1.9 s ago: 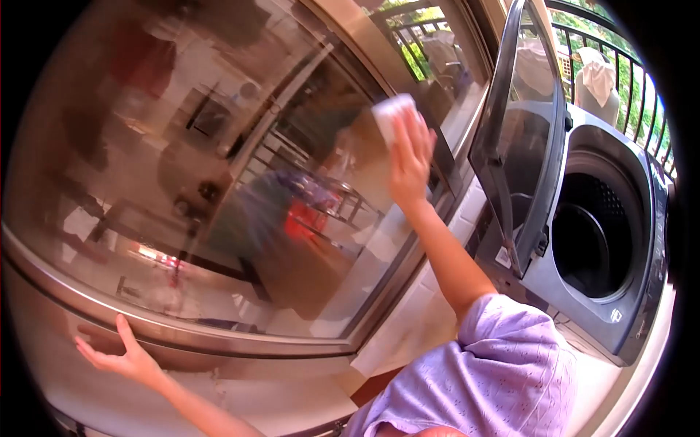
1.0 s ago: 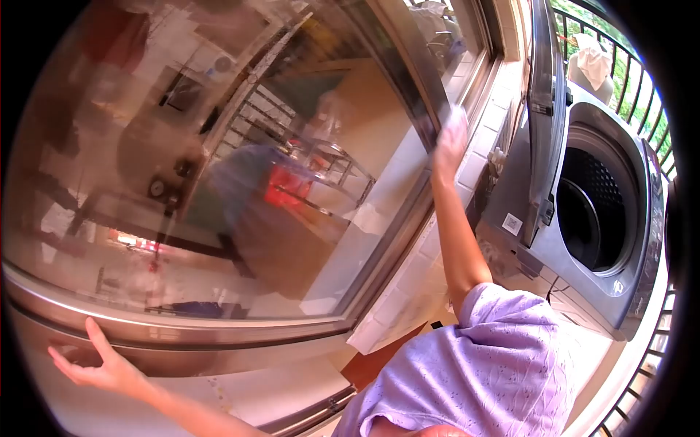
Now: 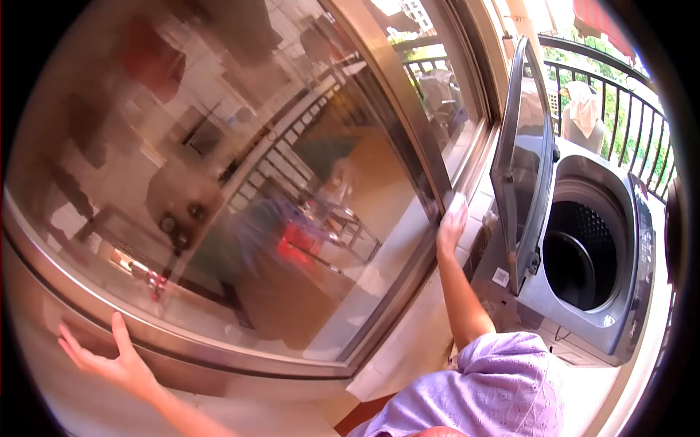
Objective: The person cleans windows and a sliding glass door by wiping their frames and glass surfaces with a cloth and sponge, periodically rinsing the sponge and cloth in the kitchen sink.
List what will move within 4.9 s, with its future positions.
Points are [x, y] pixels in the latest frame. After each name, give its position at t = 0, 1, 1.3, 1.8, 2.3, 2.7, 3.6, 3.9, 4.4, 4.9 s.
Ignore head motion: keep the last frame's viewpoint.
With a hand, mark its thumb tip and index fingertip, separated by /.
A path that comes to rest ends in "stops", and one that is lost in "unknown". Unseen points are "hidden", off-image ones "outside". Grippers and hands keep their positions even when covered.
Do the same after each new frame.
white sponge block: [456, 205] outside hidden hidden hidden hidden [285, 364] [327, 383] [248, 385] [363, 397]
left hand: [106, 316]/[62, 326] [112, 320]/[57, 334] [111, 319]/[55, 330] [113, 320]/[57, 334] [116, 319]/[59, 332] [115, 327]/[60, 341] [131, 410]/[114, 391] [163, 417]/[145, 399] outside/[204, 429] outside
right hand: [451, 212]/[463, 201] outside unknown

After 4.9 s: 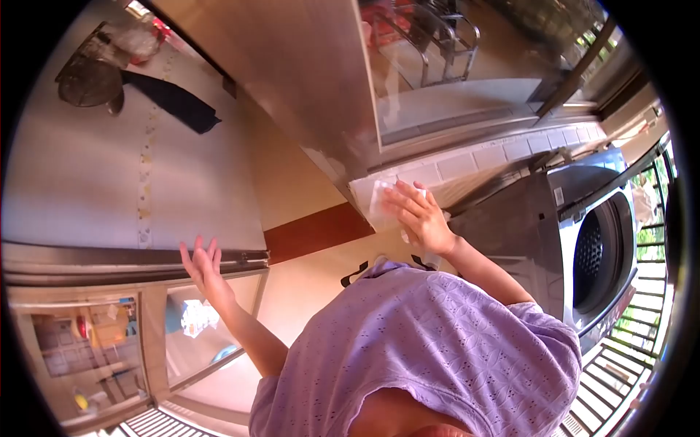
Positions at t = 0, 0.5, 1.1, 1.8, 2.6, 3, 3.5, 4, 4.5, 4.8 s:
white sponge block: [387, 200] [371, 210] [405, 234] [321, 249] [230, 141] [224, 80] [278, 14] outside outside outside
left hand: [197, 250]/[185, 242] [227, 218]/[213, 207] [270, 240]/[254, 226] [229, 279]/[214, 263] [186, 203]/[186, 192] [195, 120]/[196, 111] [240, 44]/[243, 42] outside outside outside
right hand: [409, 219]/[388, 203] [390, 225]/[377, 206] [428, 232]/[408, 222] [328, 256]/[307, 236] [218, 137]/[216, 130] [216, 72]/[216, 68] [272, 5]/[276, 4] outside outside outside

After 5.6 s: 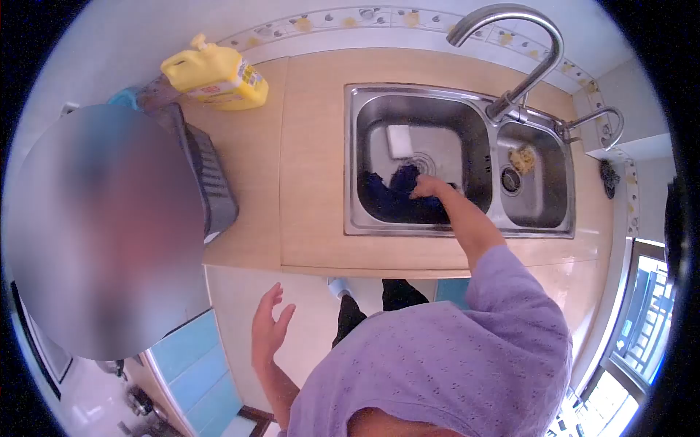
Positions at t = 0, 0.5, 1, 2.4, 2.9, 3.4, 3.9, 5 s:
white sponge block: [399, 141] hidden hidden hidden hidden [439, 156] [442, 143] [435, 160]
dark blue cloth: [399, 197] [447, 163] [449, 165] [453, 212] [457, 185] [423, 184] [406, 174] [401, 195]
left hand: [292, 307]/[278, 286] [413, 191]/[394, 139] [408, 176]/[398, 178] [393, 155]/[399, 147] [401, 168]/[390, 164] [408, 173]/[398, 166] [407, 189]/[405, 154] [444, 139]/[442, 129]
right hand: [412, 200]/[418, 182] [447, 138]/[446, 128] [479, 131]/[479, 126] [500, 186]/[489, 183] [506, 168]/[502, 186] [445, 179]/[450, 159] [437, 153]/[434, 135] [464, 152]/[434, 154]

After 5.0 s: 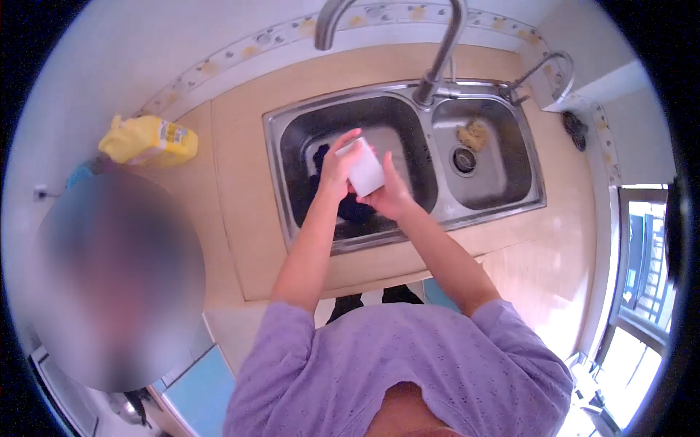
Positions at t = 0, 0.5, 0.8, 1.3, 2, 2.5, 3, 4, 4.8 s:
white sponge block: [362, 167] [356, 195] [361, 172] [347, 169] [347, 162] [335, 164] [340, 175] [413, 312] [573, 344]
left hand: [360, 146]/[359, 135] [338, 146]/[344, 163] [365, 130]/[365, 150] [331, 122]/[341, 149] [334, 126]/[331, 146] [325, 126]/[331, 128] [244, 163]/[264, 133] unknown
right hand: [387, 153]/[357, 162] [364, 212]/[386, 175] [346, 198]/[377, 166] [341, 190]/[346, 184] [350, 184]/[355, 180] [326, 184]/[337, 147] [336, 182]/[345, 153] [403, 336]/[425, 289] [565, 354]/[585, 338]

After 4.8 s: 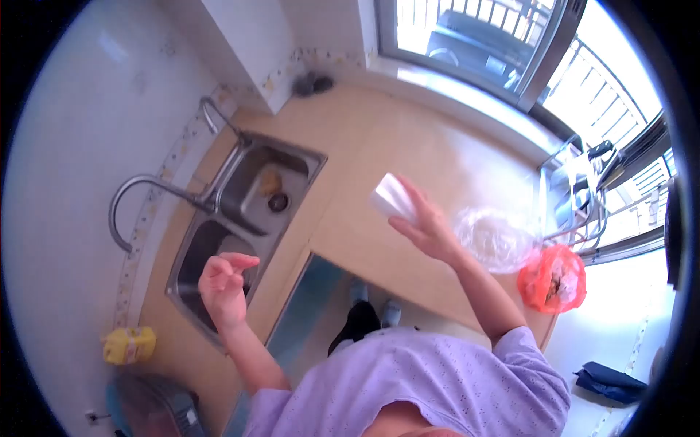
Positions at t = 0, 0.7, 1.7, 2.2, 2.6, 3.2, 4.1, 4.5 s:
white sponge block: [394, 199] hidden hidden hidden hidden hidden [454, 47] [470, 58]

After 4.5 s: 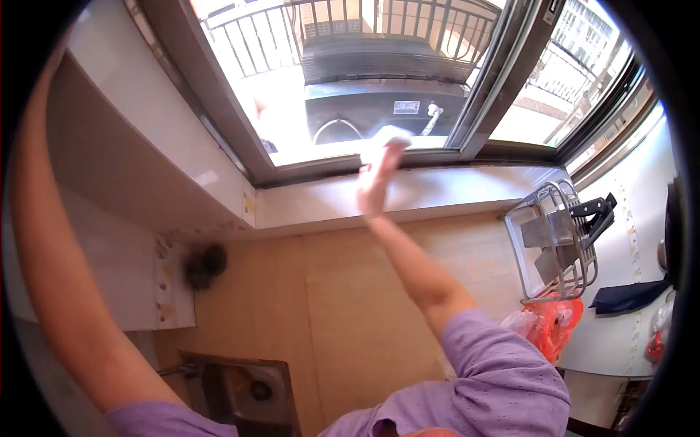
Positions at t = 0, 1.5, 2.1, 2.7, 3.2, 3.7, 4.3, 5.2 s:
white sponge block: [387, 144] [228, 98] [279, 167] [298, 174] [453, 157] [279, 175] [432, 155] [452, 156]
right hand: [373, 161]/[398, 139] [278, 137]/[243, 125] [291, 186]/[273, 177] [315, 185]/[302, 169] [455, 164]/[454, 150] [290, 186]/[288, 176] [428, 160]/[430, 148] [457, 164]/[456, 152]

